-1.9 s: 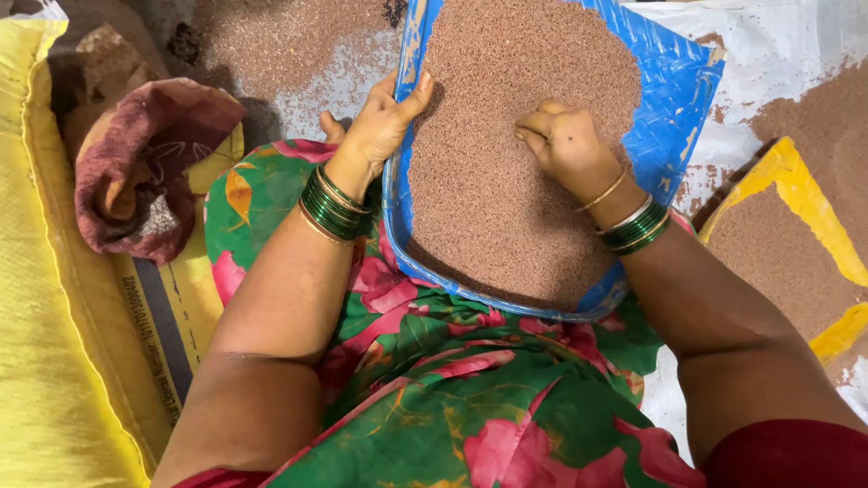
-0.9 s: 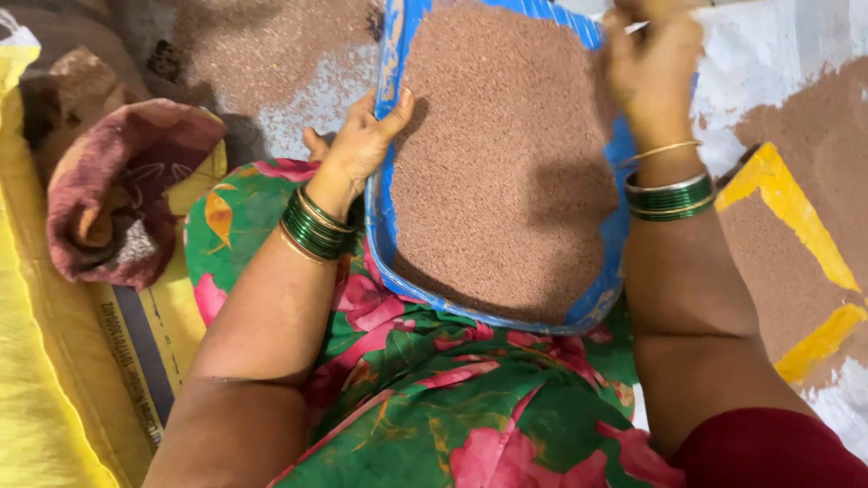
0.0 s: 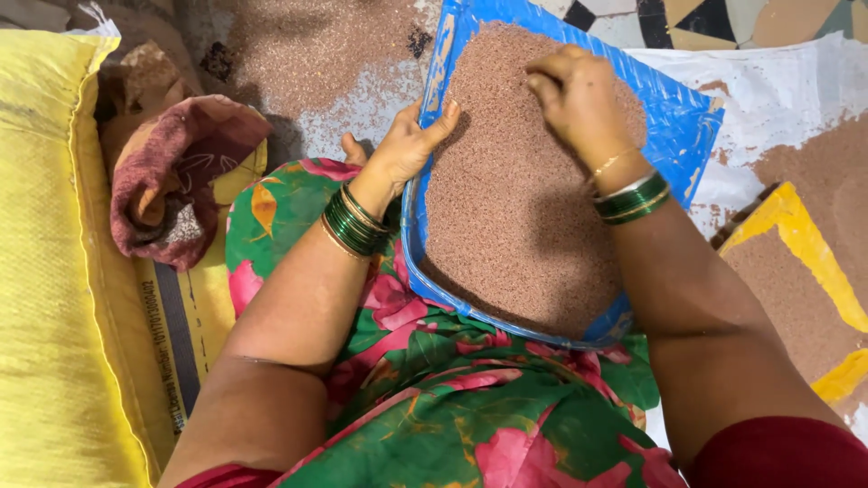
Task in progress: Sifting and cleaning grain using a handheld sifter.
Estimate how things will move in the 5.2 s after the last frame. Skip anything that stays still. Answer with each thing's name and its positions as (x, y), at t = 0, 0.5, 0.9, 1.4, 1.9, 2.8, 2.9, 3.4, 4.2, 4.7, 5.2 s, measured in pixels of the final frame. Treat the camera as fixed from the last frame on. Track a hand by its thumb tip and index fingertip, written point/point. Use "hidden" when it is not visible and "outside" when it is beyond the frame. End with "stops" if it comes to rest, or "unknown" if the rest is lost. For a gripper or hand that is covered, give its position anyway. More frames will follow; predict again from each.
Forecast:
left hand: (456, 112)/(458, 100) (454, 109)/(453, 95) (451, 90)/(445, 81) (452, 94)/(446, 81) (444, 101)/(447, 98) (448, 122)/(451, 114) (451, 121)/(452, 123) (458, 113)/(451, 111) (454, 118)/(455, 118) (457, 117)/(459, 108) (461, 119)/(460, 104)
right hand: (534, 72)/(528, 68) (570, 47)/(564, 20) (544, 284)/(512, 254) (556, 223)/(520, 190) (572, 266)/(544, 257) (562, 277)/(549, 269) (556, 323)/(533, 315) (638, 155)/(625, 134) (575, 48)/(565, 44) (593, 11)/outside (585, 8)/outside

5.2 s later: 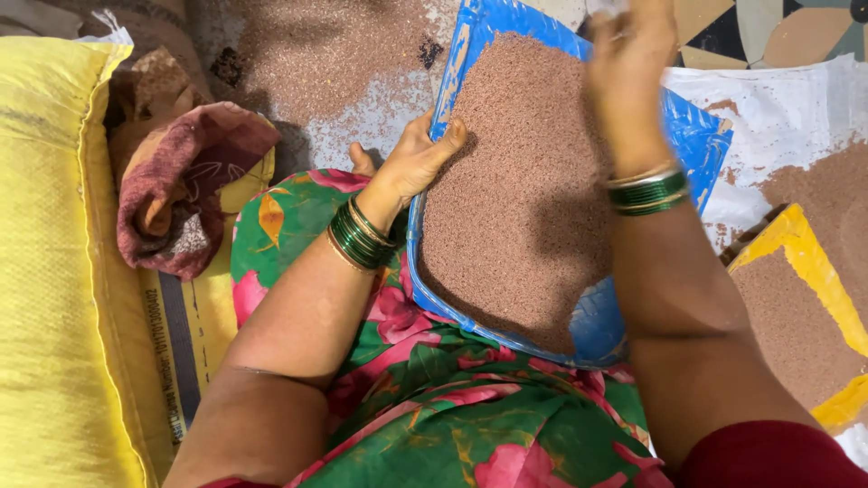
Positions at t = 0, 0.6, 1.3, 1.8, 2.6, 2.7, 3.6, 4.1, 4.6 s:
blue winnowing tray: (556, 190) (587, 187) (598, 151) (573, 132) (639, 109) (702, 106) (579, 150) (562, 168) (563, 177)
left hand: (465, 129)/(465, 112) (451, 148)/(450, 131) (453, 124)/(454, 121) (428, 107)/(418, 120) (469, 95)/(463, 84) (474, 96)/(477, 89) (446, 130)/(442, 128) (439, 148)/(427, 146) (440, 164)/(437, 161)
right hand: (590, 21)/(608, 13) (730, 229)/(701, 218) (751, 187)/(739, 203) (709, 170)/(683, 208) (758, 197)/(738, 216) (829, 225)/(759, 247) (712, 193)/(685, 228) (692, 206)/(669, 237) (694, 218)/(670, 255)

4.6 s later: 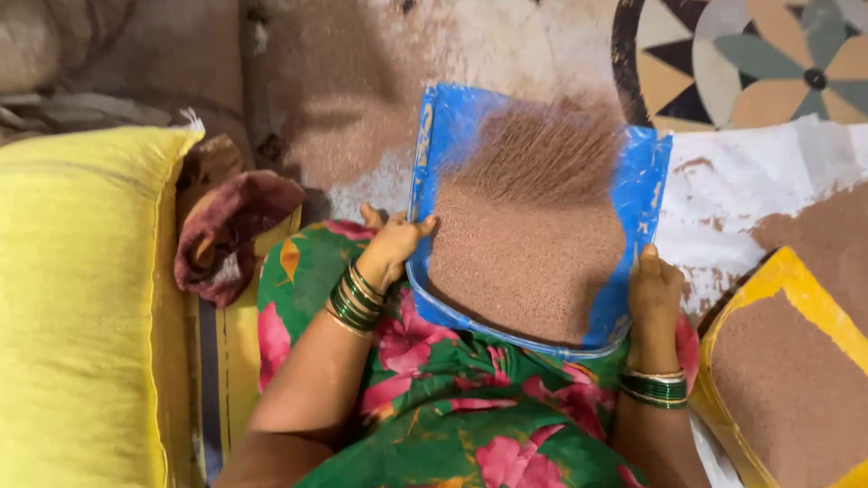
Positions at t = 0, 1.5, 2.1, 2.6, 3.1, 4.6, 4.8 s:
blue winnowing tray: (536, 221) (556, 207) (551, 244) (649, 263) outside (568, 204) (524, 172)
left hand: (434, 217)/(432, 217) (443, 212)/(444, 203) (444, 227)/(444, 223) (469, 225)/(469, 225) (758, 183)/(740, 152) (438, 142)/(437, 134) (393, 141)/(395, 123)
right hand: (652, 248)/(639, 283) (689, 254)/(667, 283) (660, 270)/(646, 294) (698, 314)/(687, 325) (773, 465)/(811, 451) (750, 430)/(706, 421) (745, 414)/(712, 387)

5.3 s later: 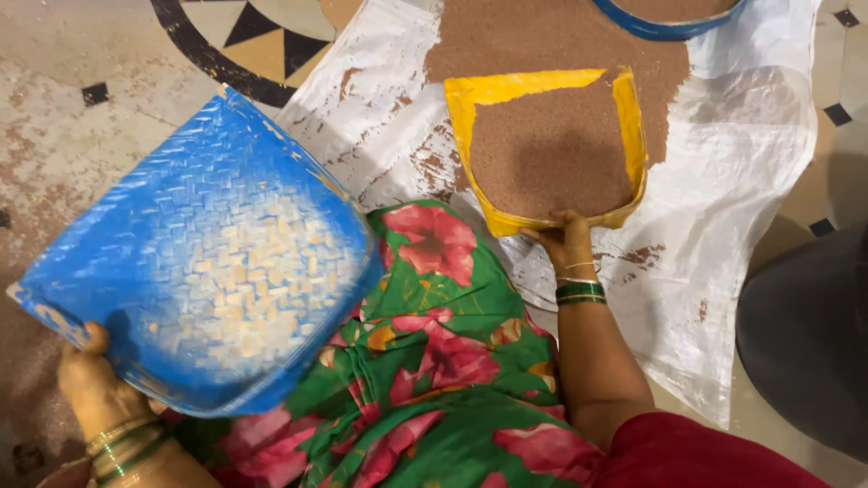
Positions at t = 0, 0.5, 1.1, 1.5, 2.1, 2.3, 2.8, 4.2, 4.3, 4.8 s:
blue winnowing tray: (214, 264) (203, 265) (239, 240) (239, 240) (239, 240) (239, 240) (239, 240) (160, 244) (111, 256) (60, 254)
yellow winnowing tray: (549, 149) (553, 142) (521, 136) (454, 52) (205, 37) (166, 51) (140, 62) (523, 105) (521, 114) (436, 153)
left hand: (93, 323)/(90, 311) (120, 316)/(89, 301) (440, 118)/(435, 126) (334, 91)/(336, 77) outside outside outside (190, 267)/(219, 272) (177, 273)/(207, 279) (76, 292)/(121, 289)
right hand: (562, 213)/(556, 212) (582, 210)/(566, 211) (554, 240)/(551, 242) (524, 189)/(529, 178) (369, 111)/(367, 96) (337, 85)/(339, 88) (305, 82)/(291, 64) (562, 144)/(545, 133) (557, 132)/(541, 127) (252, 87)/(237, 99)

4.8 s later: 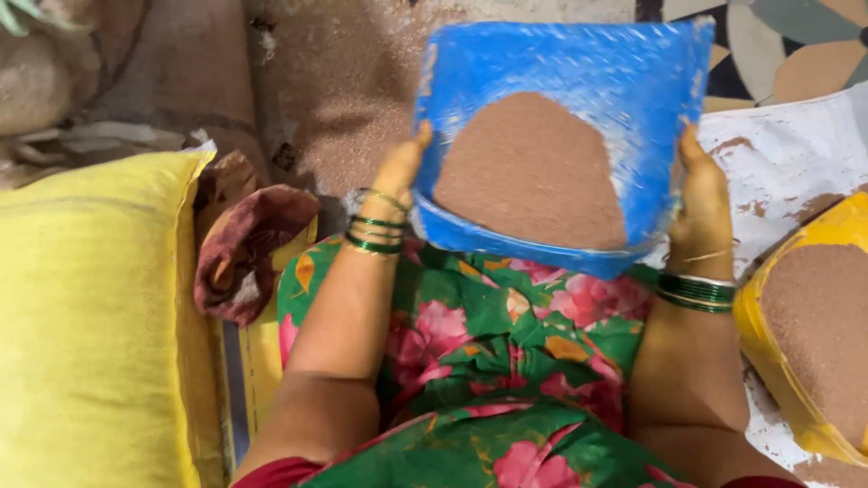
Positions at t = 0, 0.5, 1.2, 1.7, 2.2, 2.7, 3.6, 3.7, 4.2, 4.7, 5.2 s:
blue winnowing tray: (556, 149) (549, 105) (569, 93) (562, 73) (545, 98) (532, 101) (510, 141) (512, 133) (512, 141) (502, 154) (519, 147)
left hand: (421, 124)/(432, 145) (413, 125)/(413, 147) (415, 132)/(423, 133) (423, 127)/(427, 134) (425, 134)/(423, 137) (420, 129)/(424, 138) (423, 149)/(427, 154) (424, 147)/(424, 152) (430, 149)/(431, 152) (428, 165)/(428, 167) (439, 168)/(438, 163)
right hand: (696, 128)/(661, 118) (670, 134)/(641, 172) (659, 144)/(639, 181) (681, 154)/(653, 179) (656, 154)/(636, 187) (651, 152)/(643, 181) (624, 157)/(609, 187) (627, 154)/(611, 186) (628, 150)/(618, 180) (620, 158)/(607, 189) (636, 162)/(619, 193)

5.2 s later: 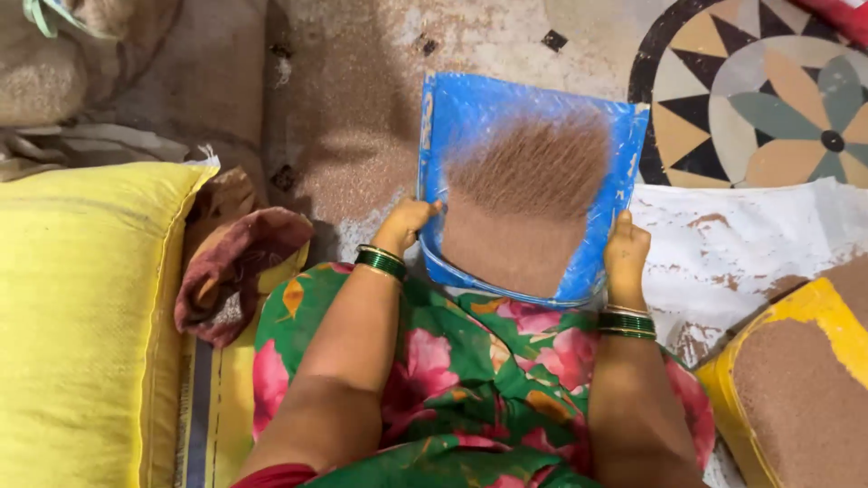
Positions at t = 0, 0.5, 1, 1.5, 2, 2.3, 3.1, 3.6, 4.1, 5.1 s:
blue winnowing tray: (526, 190) (522, 180) (540, 164) (559, 150) (568, 150) (533, 171) (555, 155) (537, 158) (568, 166) (542, 161)
left hand: (441, 200)/(441, 196) (434, 199)/(434, 196) (439, 197)/(439, 186) (437, 192)/(437, 182) (439, 194)/(438, 184) (438, 202)/(438, 194) (438, 200)/(436, 188) (457, 191)/(456, 178) (438, 209)/(437, 194) (434, 191)/(432, 182)
right hand: (627, 211)/(610, 239) (629, 207)/(617, 236) (642, 204)/(626, 234) (670, 215)/(638, 240) (671, 221)/(646, 247) (640, 211)/(625, 242) (666, 218)/(633, 239) (634, 214)/(609, 219) (684, 231)/(646, 231) (647, 205)/(631, 234)

